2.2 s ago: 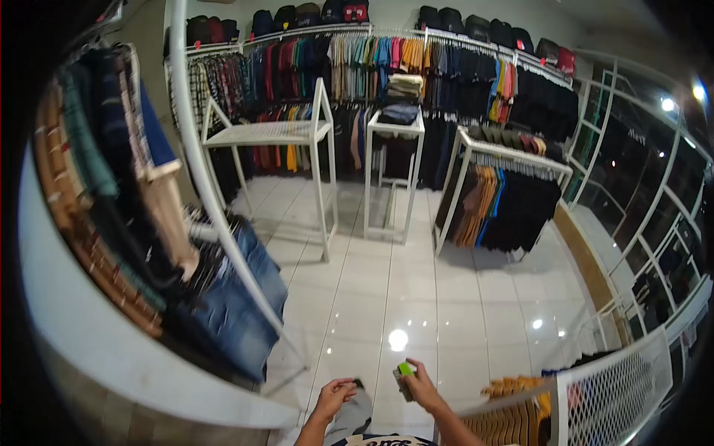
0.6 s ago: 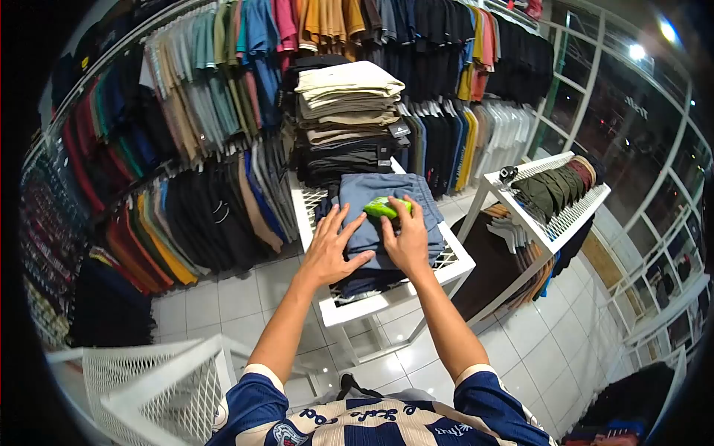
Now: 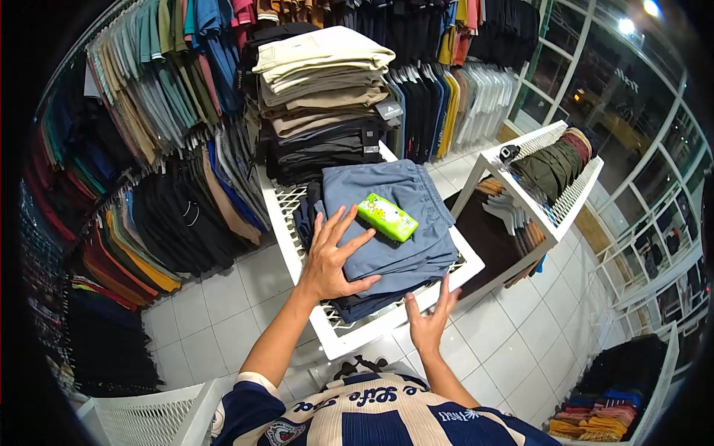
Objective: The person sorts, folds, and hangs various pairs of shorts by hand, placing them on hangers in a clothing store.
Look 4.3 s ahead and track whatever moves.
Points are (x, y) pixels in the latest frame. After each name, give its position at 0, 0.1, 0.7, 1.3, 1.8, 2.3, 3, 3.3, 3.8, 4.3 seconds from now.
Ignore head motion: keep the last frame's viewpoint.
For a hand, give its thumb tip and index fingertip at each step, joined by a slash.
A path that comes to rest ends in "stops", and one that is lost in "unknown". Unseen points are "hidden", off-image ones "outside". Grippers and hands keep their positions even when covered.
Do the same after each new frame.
green clothes brush: (387, 217) (387, 217) (387, 217) (387, 217) (392, 190) (389, 196) (384, 212) (365, 287) (388, 317) (380, 325)
left hand: (375, 278)/(373, 234) (380, 277)/(378, 233) (397, 266)/(390, 225) (381, 273)/(386, 223) (338, 219)/(355, 192) (334, 225)/(358, 197) (321, 228)/(343, 194) (283, 236)/(311, 217) (292, 222)/(307, 229) (288, 218)/(302, 235)
right hand: (407, 297)/(447, 278) (410, 293)/(444, 276) (433, 276)/(458, 259) (444, 254)/(465, 236) (382, 220)/(404, 195) (381, 215)/(411, 207) (372, 226)/(402, 229) (356, 285)/(375, 308) (380, 316)/(393, 339) (376, 322)/(385, 351)

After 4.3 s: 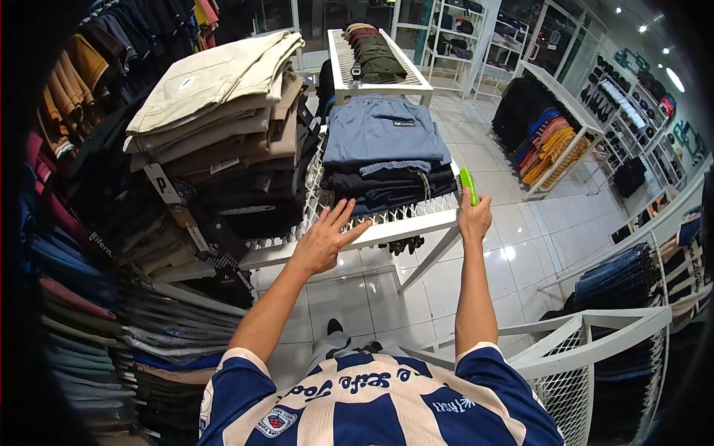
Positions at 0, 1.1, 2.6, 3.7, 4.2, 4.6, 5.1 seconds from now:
green clothes brush: (467, 186) (452, 199) (470, 435) hidden hidden hidden hidden
left hand: (329, 243)/(371, 220) (346, 251)/(346, 224) (428, 403)/(442, 390) outside outside outside outside
right hand: (465, 188)/(478, 198) (444, 206)/(467, 202) (456, 438)/(482, 434) unknown

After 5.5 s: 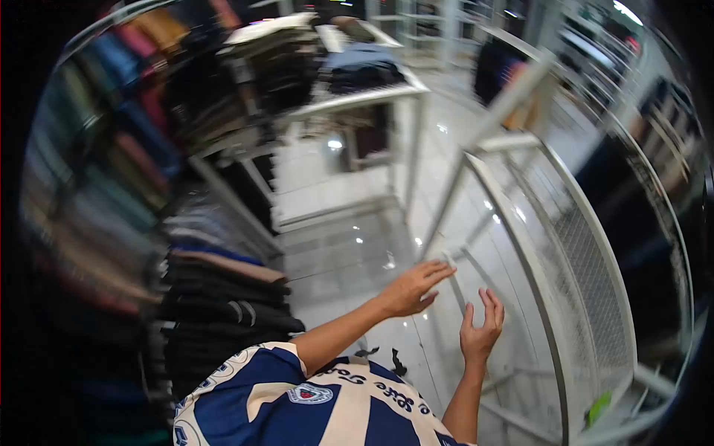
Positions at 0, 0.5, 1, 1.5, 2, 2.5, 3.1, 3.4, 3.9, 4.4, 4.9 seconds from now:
black folded shorts: (248, 48) (248, 48) (248, 48) (171, 58) (174, 55) (177, 57) (168, 63) (169, 63) (169, 62) (175, 68) (183, 69)
left hand: (433, 293)/(452, 267) (233, 170)/(228, 150) (184, 86)/(181, 78) (193, 80)/(189, 74) (195, 82)/(189, 77) (200, 86)/(194, 77) (197, 90)/(189, 76) (198, 90)/(187, 77) (200, 92)/(186, 79) (165, 118)/(183, 104) (182, 95)/(184, 92)
right hand: (472, 306)/(482, 291) (262, 164)/(254, 150) (198, 79)/(192, 71) (197, 66)/(192, 53) (198, 71)/(197, 58) (212, 74)/(204, 58) (198, 64)/(201, 49) (200, 70)/(198, 54) (200, 52)/(199, 51) (212, 68)/(199, 58) (213, 60)/(227, 64)

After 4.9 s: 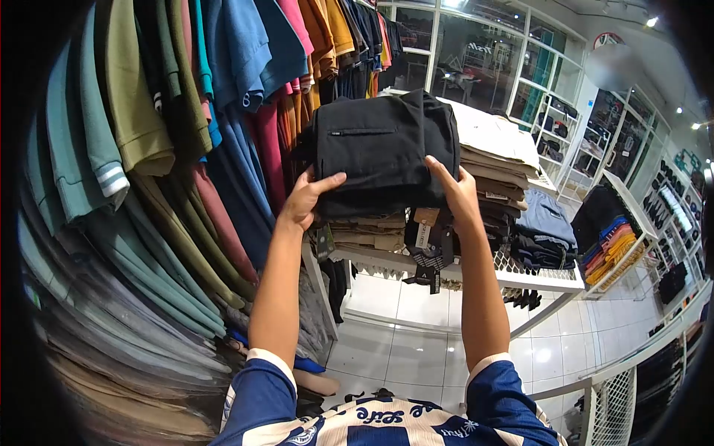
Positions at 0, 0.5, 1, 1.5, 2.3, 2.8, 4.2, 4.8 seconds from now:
black folded shorts: (385, 151) (379, 265) (460, 345) (567, 445) hidden hidden hidden hidden
left hand: (342, 175)/(341, 164) (341, 287)/(339, 265) (420, 355)/(420, 338) (534, 442)/(539, 428) unknown
right hand: (431, 160)/(432, 166) (414, 311)/(433, 276) (464, 393)/(490, 373) outside unknown

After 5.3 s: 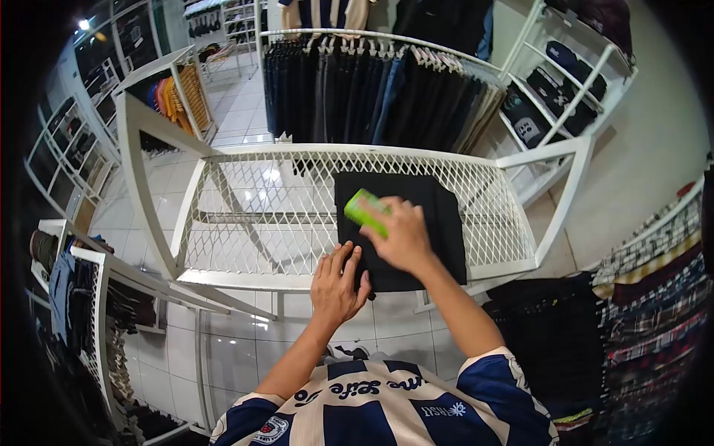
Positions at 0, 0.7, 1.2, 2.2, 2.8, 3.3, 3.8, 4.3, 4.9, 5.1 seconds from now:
green clothes brush: (367, 213) (480, 238) (483, 250) (487, 231) (487, 231) (487, 231) (487, 231) (483, 228) (491, 226) (416, 250)
black folded shorts: (402, 231) (401, 232) (399, 231) (403, 231) (408, 213) (425, 147) (403, 218) stops
left hand: (365, 273)/(358, 248) (364, 275)/(359, 250) (368, 273)/(360, 248) (360, 297)/(366, 250) (366, 253)/(369, 242) (379, 149)/(364, 113) (361, 168)/(346, 162) (368, 247)/(364, 217) (355, 247)/(351, 223) (356, 248)/(352, 222)
right hand: (366, 232)/(363, 203) (473, 244)/(486, 224) (474, 256)/(488, 236) (454, 269)/(468, 227) (440, 263)/(429, 235) (481, 138)/(479, 117) (431, 168)/(434, 152) (473, 235)/(482, 218) (480, 239)/(490, 218) (417, 268)/(422, 239)

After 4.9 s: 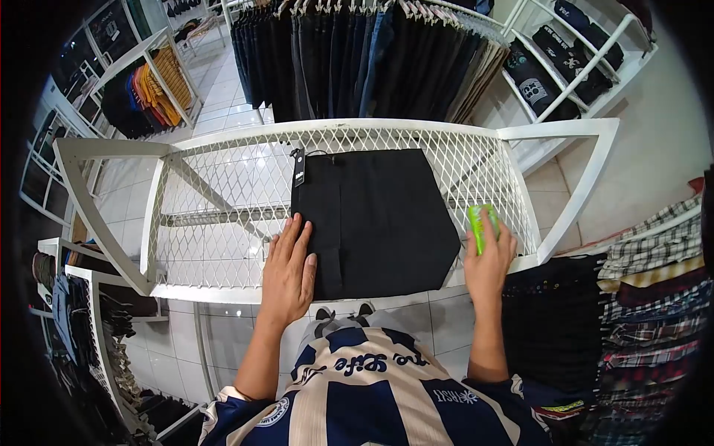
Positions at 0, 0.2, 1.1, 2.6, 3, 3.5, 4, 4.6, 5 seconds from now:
green clothes brush: (482, 226) (376, 267) (361, 192) (484, 224) (484, 224) (484, 224) (484, 224) (484, 224) (477, 208)
black folded shorts: (374, 224) (372, 221) (368, 226) (372, 216) (409, 79) (330, 63) (315, 11) (345, 216) (342, 226)
left hand: (309, 256)/(305, 225) (310, 257)/(307, 224) (312, 257)/(306, 225) (322, 254)/(316, 228) (238, 63)/outside (234, 21)/outside unknown
right hand: (469, 235)/(484, 211) (385, 279)/(389, 247) (367, 214)/(361, 184) (436, 220)/(452, 204) (574, 95)/(545, 62) (379, 163)/(381, 128) (364, 85)/(376, 68) (379, 276)/(409, 225) (470, 218)/(486, 196)

